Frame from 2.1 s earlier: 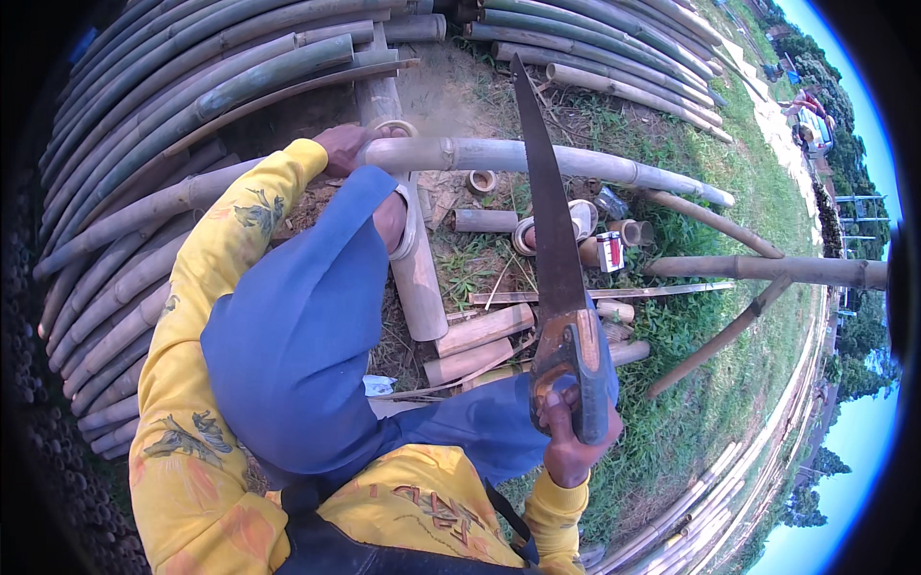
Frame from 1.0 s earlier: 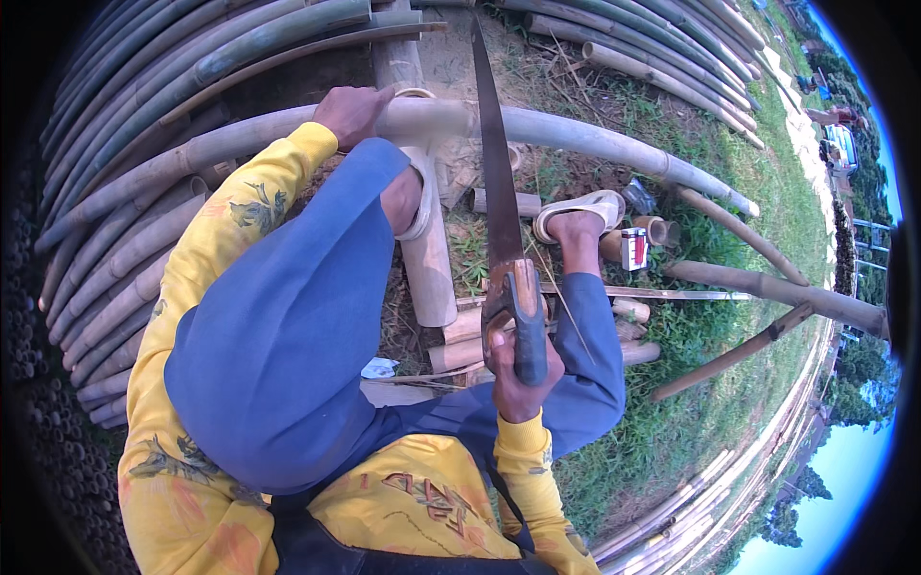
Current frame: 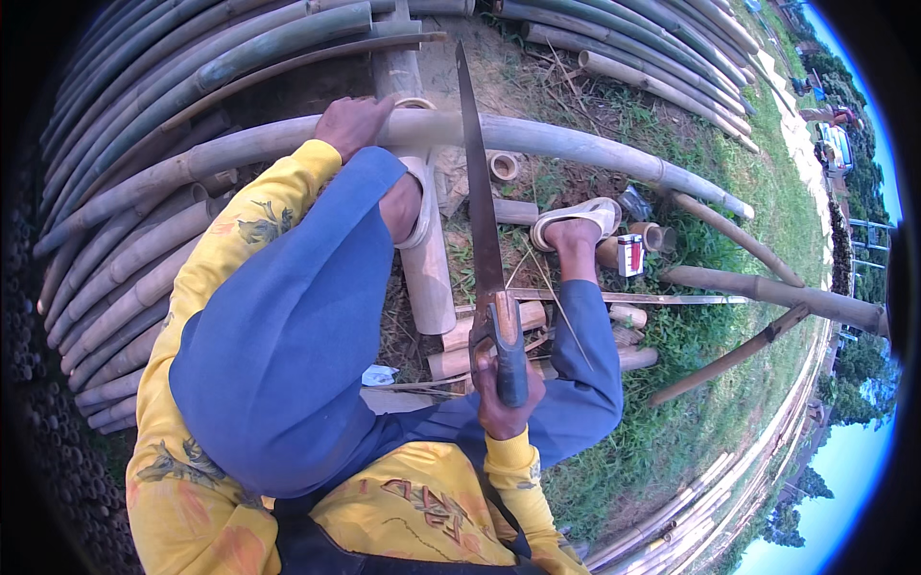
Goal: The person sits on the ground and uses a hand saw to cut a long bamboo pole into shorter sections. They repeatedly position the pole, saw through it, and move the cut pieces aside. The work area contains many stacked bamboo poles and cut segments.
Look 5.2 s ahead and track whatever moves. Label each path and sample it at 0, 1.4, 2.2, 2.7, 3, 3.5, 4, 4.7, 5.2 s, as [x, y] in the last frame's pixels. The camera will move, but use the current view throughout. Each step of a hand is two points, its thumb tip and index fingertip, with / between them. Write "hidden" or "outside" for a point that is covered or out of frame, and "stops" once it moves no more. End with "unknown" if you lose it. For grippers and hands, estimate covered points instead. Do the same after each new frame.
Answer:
hand saw with orange and black handle: [485, 244] [466, 261] [471, 174] [461, 179] [470, 172] [475, 154] [474, 145] [470, 257] [470, 268]
long pale bamboo pole: [412, 126] [403, 127] [412, 128] [380, 130] [380, 131] [398, 129] [406, 128] stops
right hand: [480, 361]/[489, 351] [454, 367]/[461, 354] [454, 298]/[459, 300] [449, 303]/[453, 296] [455, 291]/[458, 293] [462, 280]/[466, 279] [463, 267]/[467, 268] [454, 349]/[461, 336] [460, 362]/[466, 351]

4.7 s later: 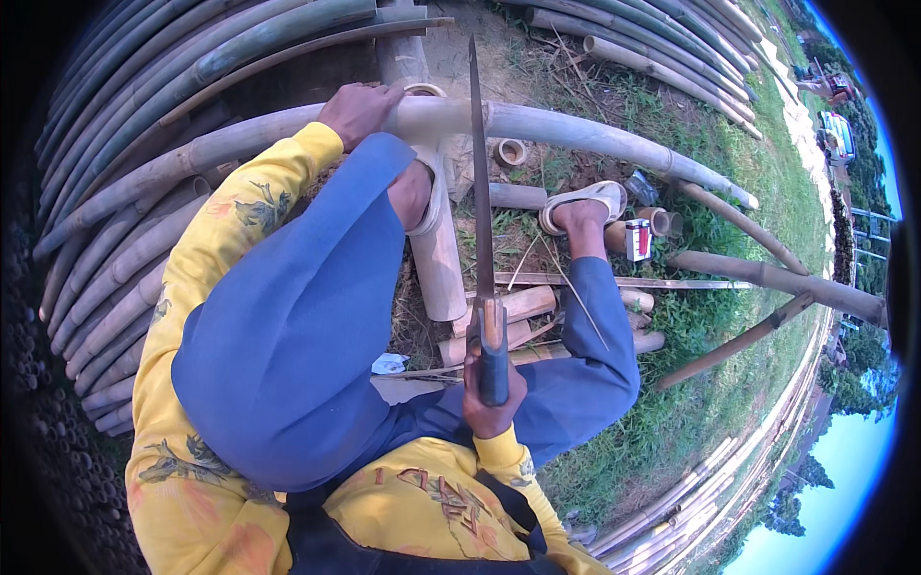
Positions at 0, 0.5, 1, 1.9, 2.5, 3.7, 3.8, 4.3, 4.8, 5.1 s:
hand saw with orange and black handle: [484, 244] [483, 256] [485, 253] [480, 254] [474, 159] [471, 179] [484, 235] [486, 239] [487, 249] [487, 159]
left hand: [380, 123]/[387, 94] [383, 118]/[392, 96] [384, 119]/[392, 95] [364, 134]/[383, 99] [371, 126]/[382, 94] [366, 130]/[373, 93] [372, 130]/[381, 95] [387, 116]/[394, 91] [380, 128]/[400, 99] [376, 120]/[391, 93]
right hand: [469, 338]/[476, 325] [475, 351]/[481, 339] [480, 353]/[487, 336] [470, 364]/[480, 342] [464, 275]/[470, 268] [465, 307]/[472, 301] [474, 347]/[482, 341] [478, 346]/[486, 337] [490, 358]/[499, 342] [478, 294]/[486, 288]

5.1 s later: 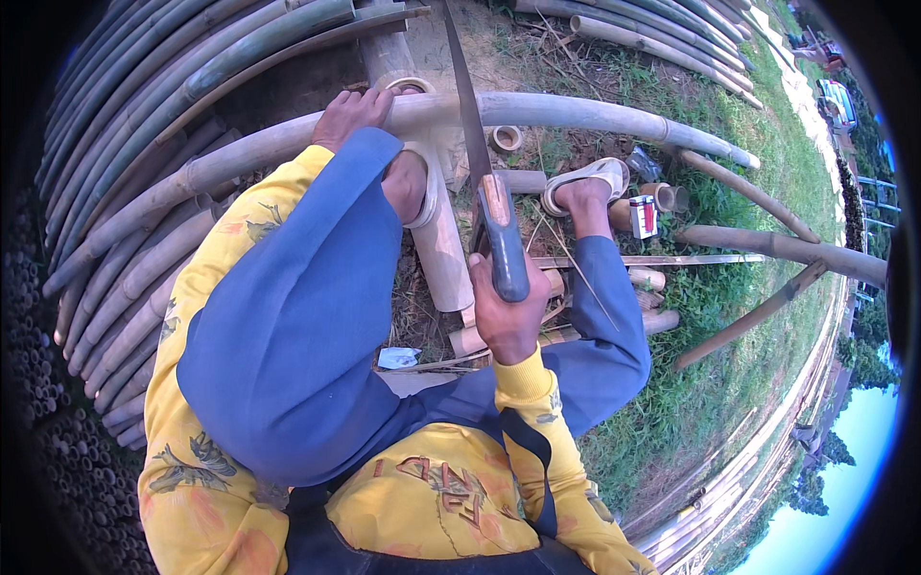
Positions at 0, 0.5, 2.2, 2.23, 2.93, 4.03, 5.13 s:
hand saw with orange and black handle: [475, 144] [493, 154] [520, 212] [516, 208] [502, 181] [482, 177] [473, 144]
long pale bamboo pole: [413, 112] [432, 117] [413, 116] [412, 116] [415, 107] stops
left hand: [370, 119]/[381, 91] [374, 116]/[383, 89] [380, 144]/[399, 99] [379, 145]/[396, 100] [377, 115]/[386, 91] [375, 121]/[379, 93] [368, 124]/[383, 89]
right hand: [477, 277]/[484, 271] [478, 273]/[489, 263] [520, 335]/[529, 327] [517, 330]/[525, 322] [502, 295]/[513, 299] [487, 292]/[494, 283] [469, 252]/[476, 248]

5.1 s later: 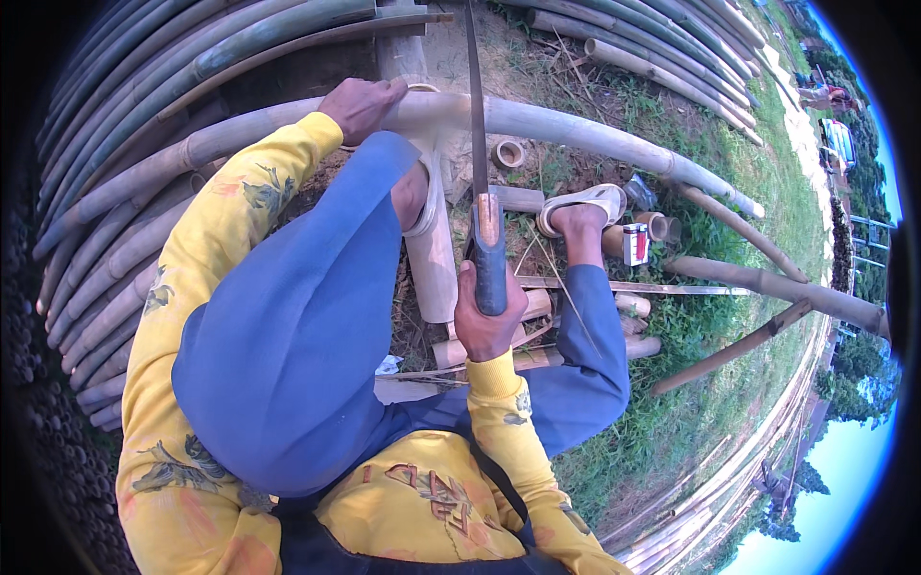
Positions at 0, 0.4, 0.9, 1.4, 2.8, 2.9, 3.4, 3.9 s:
hand saw with orange and black handle: [479, 158] [484, 148] [483, 152] [483, 160] [481, 121] [481, 154] [485, 186] [484, 212]
left hand: [372, 125]/[391, 91] [375, 126]/[393, 92] [384, 108]/[390, 93] [384, 107]/[390, 92] [373, 125]/[392, 90] [379, 105]/[389, 86] [380, 112]/[389, 87] [368, 125]/[383, 89]
right hand: [464, 267]/[472, 264] [473, 260]/[478, 256] [475, 268]/[480, 265] [476, 275]/[480, 273] [471, 222]/[479, 228] [473, 265]/[480, 264] [477, 300]/[482, 299] [483, 314]/[489, 312]

